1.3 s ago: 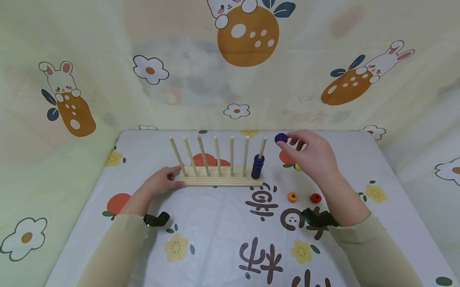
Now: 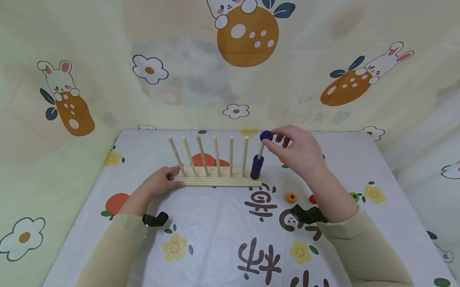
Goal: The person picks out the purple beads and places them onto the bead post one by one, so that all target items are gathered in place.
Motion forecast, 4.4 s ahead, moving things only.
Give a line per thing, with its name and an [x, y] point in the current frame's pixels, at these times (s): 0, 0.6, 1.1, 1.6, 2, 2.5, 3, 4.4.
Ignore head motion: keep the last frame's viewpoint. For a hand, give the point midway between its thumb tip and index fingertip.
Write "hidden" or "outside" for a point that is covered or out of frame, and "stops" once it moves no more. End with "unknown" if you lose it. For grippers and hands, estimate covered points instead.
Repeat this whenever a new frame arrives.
purple bead: [267, 136] [264, 140] [264, 140] [260, 155] stops
right hand: [273, 139] [271, 141] [270, 142] [271, 142] [279, 144] [295, 150] [314, 154] [325, 160]

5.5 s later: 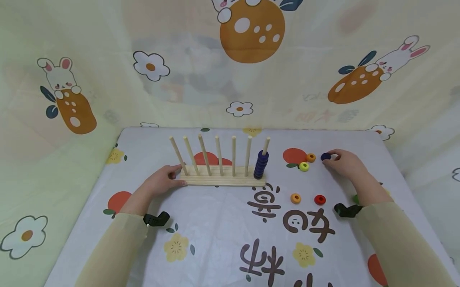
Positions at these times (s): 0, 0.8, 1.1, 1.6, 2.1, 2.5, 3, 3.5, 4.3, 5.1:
purple bead: [326, 157] [323, 153] [320, 150] [313, 149] [306, 147] [298, 143] [290, 138] [283, 135] [271, 136] [268, 139]
right hand: [331, 159] [327, 155] [324, 152] [317, 151] [311, 148] [303, 145] [295, 139] [289, 137] [278, 138] [274, 141]

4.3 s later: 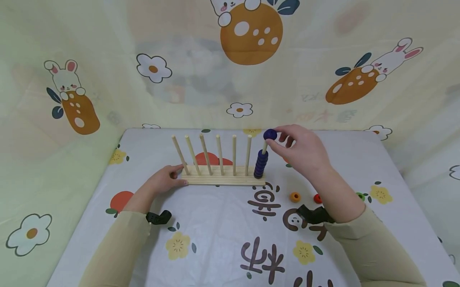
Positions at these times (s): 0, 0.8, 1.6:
purple bead: [270, 136] [267, 138] [264, 149]

